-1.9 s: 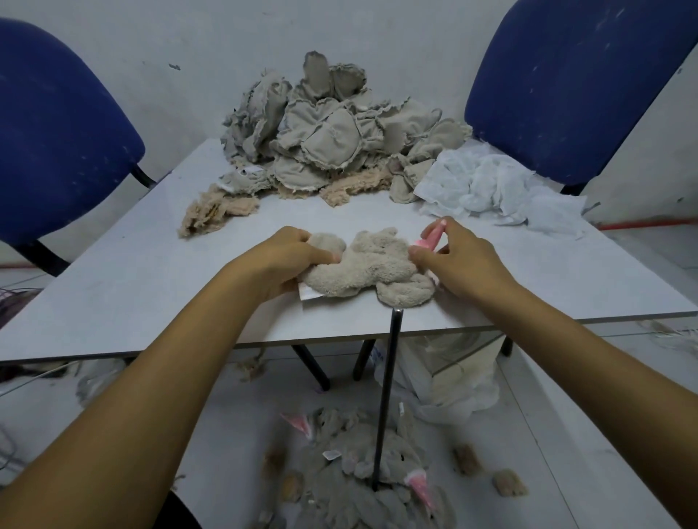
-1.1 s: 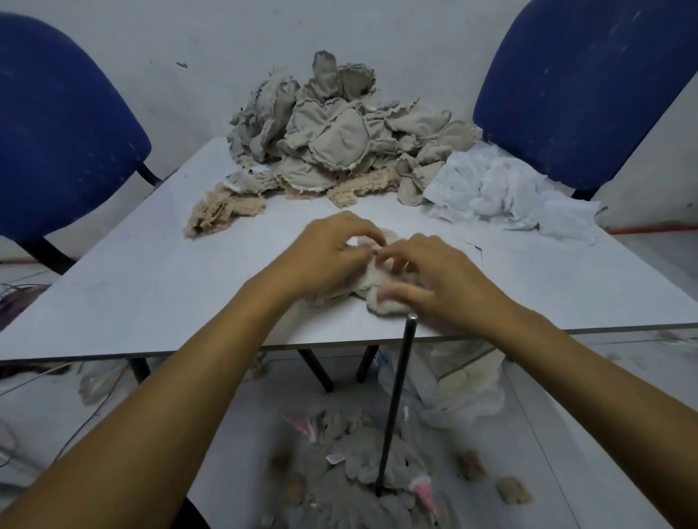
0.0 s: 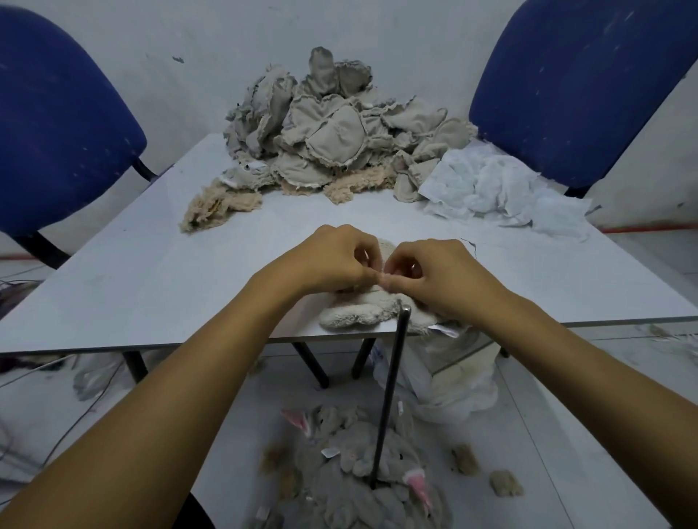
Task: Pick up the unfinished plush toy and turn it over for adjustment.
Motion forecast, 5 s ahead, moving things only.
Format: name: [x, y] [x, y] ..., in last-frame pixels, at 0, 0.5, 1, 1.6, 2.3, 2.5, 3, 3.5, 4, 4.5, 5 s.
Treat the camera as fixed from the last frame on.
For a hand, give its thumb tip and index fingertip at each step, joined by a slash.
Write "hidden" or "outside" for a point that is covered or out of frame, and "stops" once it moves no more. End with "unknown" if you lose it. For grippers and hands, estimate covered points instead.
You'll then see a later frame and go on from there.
grey plush toy with pink hat: [382, 297] [390, 296] [401, 286] [411, 325] [395, 352] [399, 355] [402, 336] [397, 345] [404, 362] [396, 355] [394, 353]
left hand: [379, 277]/[381, 274] [391, 257]/[389, 251] [379, 295]/[377, 295] [409, 338]/[386, 307] [412, 358]/[413, 326] [412, 365]/[401, 338] [407, 320]/[416, 305] [400, 343]/[396, 299] [388, 368]/[397, 344] [381, 368]/[373, 341] [377, 376]/[382, 350]
right hand: [376, 276]/[383, 276] [399, 267]/[404, 247] [417, 279]/[418, 277] [427, 331]/[445, 259] [403, 358]/[436, 351] [410, 359]/[440, 356] [435, 319]/[446, 324] [420, 340]/[432, 319] [417, 348]/[433, 318] [389, 362]/[400, 313] [393, 369]/[393, 335]

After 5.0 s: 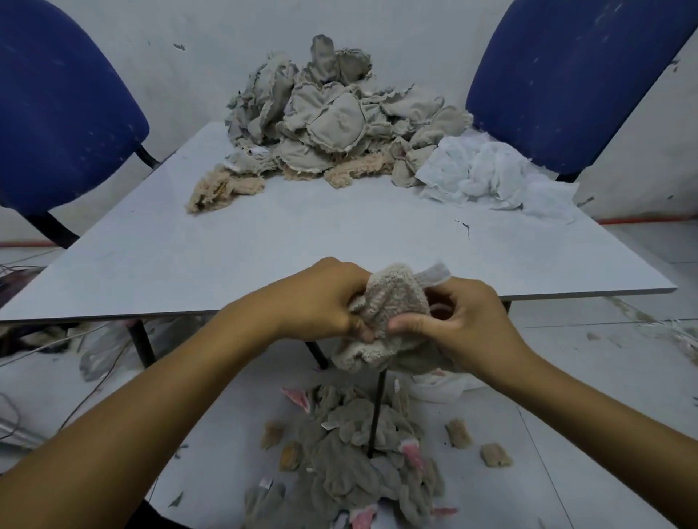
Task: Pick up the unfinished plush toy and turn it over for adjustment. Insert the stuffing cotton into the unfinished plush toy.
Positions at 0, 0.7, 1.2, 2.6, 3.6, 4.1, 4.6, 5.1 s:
grey plush toy with pink hat: [390, 316] [383, 319] [386, 312] [399, 246] [376, 266] [371, 260] stops
white stuffing pouch: hidden hidden hidden [451, 190] [402, 229] [395, 240] stops
left hand: [375, 340]/[380, 316] [353, 324]/[353, 316] [390, 332]/[386, 324] [393, 233]/[390, 232] [377, 233]/[381, 226] [372, 227]/[376, 218] stops
right hand: [389, 326]/[390, 300] [387, 328]/[407, 324] [394, 314]/[415, 324] [444, 213]/[451, 183] [389, 233]/[388, 221] [382, 241]/[375, 238] [377, 238]/[369, 228] [383, 237]/[381, 218]

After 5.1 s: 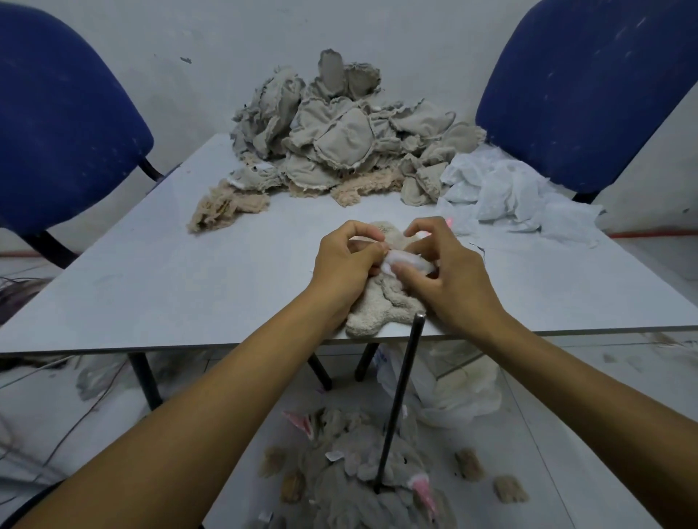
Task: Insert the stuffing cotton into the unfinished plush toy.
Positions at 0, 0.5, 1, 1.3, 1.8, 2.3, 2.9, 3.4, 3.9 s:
grey plush toy with pink hat: [384, 288] [378, 285] [378, 286] [378, 286] [379, 284] [378, 286] [384, 287] [394, 269] [413, 217]
white stuffing pouch: [406, 263] [387, 266] [382, 267] [381, 267] [381, 265] hidden hidden hidden hidden
left hand: [381, 248]/[383, 241] [376, 245]/[378, 240] [374, 249]/[384, 243] [376, 247]/[385, 243] [376, 245]/[387, 241] [383, 251]/[395, 248] [397, 249]/[406, 248] [392, 223]/[385, 203] [372, 192]/[374, 174]
right hand: [395, 264]/[392, 244] [386, 272]/[380, 247] [390, 266]/[378, 243] [389, 266]/[378, 261] [407, 276]/[380, 261] [405, 286]/[387, 274] [407, 285]/[389, 276] [429, 241]/[448, 194] [444, 196]/[452, 188]

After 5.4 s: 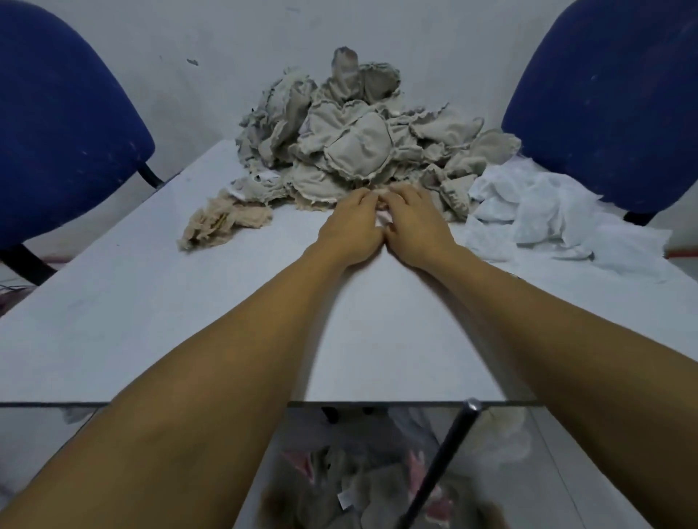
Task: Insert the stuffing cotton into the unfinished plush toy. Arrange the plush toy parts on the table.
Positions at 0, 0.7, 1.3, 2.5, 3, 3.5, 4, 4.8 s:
bunch of tan plush parts: [381, 203] [393, 273] [425, 287] [433, 327] [433, 327] [433, 327] [433, 327] [420, 314]
tan plush ear with orange patch: hidden hidden hidden [439, 285] [425, 267] [453, 274] [410, 250] hidden
left hand: [378, 227]/[377, 199] [385, 288]/[396, 254] [411, 271]/[419, 260] [435, 292]/[434, 272] [414, 272]/[402, 264] [454, 291]/[437, 262] [400, 252]/[410, 247] [402, 300]/[413, 271]
right hand: [386, 222]/[384, 195] [391, 284]/[390, 254] [432, 269]/[430, 260] [442, 272]/[429, 274] [437, 279]/[428, 286] [450, 279]/[482, 286] [464, 284]/[446, 271] [434, 299]/[409, 276]

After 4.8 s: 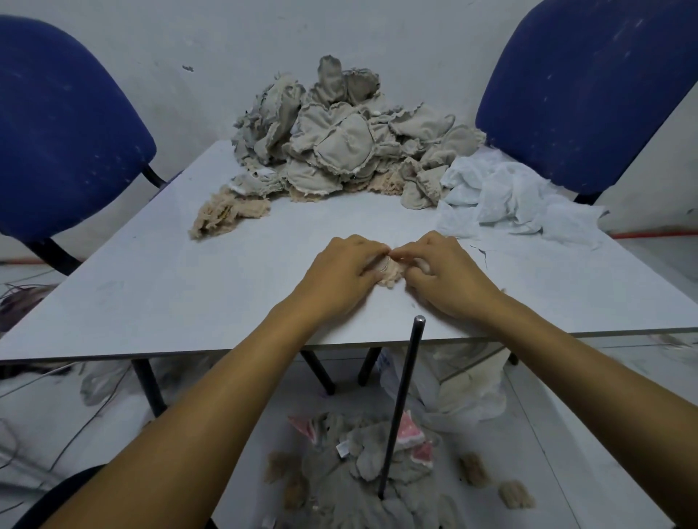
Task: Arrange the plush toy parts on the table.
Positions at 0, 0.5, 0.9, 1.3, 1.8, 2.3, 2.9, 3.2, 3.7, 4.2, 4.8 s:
bunch of tan plush parts: [389, 270] [385, 270] [380, 274] [395, 277] [399, 283] [395, 278] [395, 278] [395, 278] [395, 278] [395, 278] [399, 274]
tan plush ear with orange patch: hidden hidden [380, 257] [389, 254] [389, 244] [389, 237] [403, 231] [397, 228] [400, 233] [390, 246] [396, 320]
left hand: [381, 268]/[390, 246] [388, 257]/[380, 252] [381, 253]/[375, 252] [388, 245]/[379, 252] [378, 235]/[378, 243] [377, 228]/[377, 241] [402, 253]/[391, 248] [397, 246]/[381, 243] [394, 242]/[380, 240] [382, 237]/[388, 229] [399, 260]/[404, 238]
right hand: [407, 267]/[387, 249] [395, 267]/[385, 258] [393, 262]/[383, 248] [392, 266]/[397, 254] [401, 237]/[387, 240] [397, 245]/[396, 250] [408, 240]/[420, 245] [411, 240]/[432, 245] [405, 242]/[403, 222] [410, 258]/[403, 234] [404, 263]/[400, 237]

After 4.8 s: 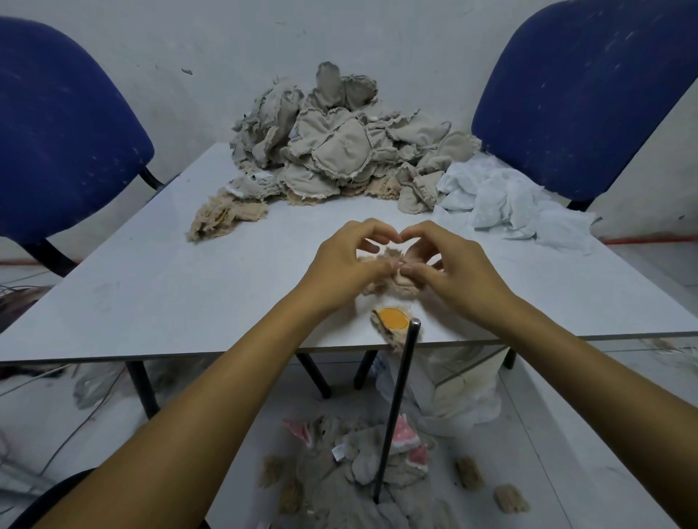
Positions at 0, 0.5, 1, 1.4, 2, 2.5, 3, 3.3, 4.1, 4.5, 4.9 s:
bunch of tan plush parts: [395, 277] [374, 274] [374, 283] [374, 283] [374, 283] [374, 283] [374, 283] [370, 286] [357, 300] stops
small tan plush ear: hidden [387, 261] [402, 253] [400, 253] [385, 248] [403, 241] [362, 396] hidden hidden hidden hidden
small tan plush ear: hidden hidden hidden hidden hidden hidden hidden hidden [385, 269] [371, 274] [380, 248]
left hand: [395, 263]/[400, 242] [375, 244]/[383, 240] [409, 259]/[402, 262] [393, 261]/[391, 257] [372, 237]/[368, 242] [393, 231]/[390, 235] [367, 230]/[379, 250] [369, 279]/[376, 263] [393, 267]/[388, 262] [394, 234]/[382, 272] [376, 257]/[383, 248]
right hand: [400, 267]/[396, 241] [396, 286]/[390, 241] [406, 255]/[407, 226] [411, 246]/[405, 222] [387, 251]/[390, 210] [403, 237]/[402, 205] [390, 283]/[379, 268] [374, 283]/[374, 280] [397, 257]/[391, 256] [381, 287]/[376, 296] [390, 256]/[389, 267]

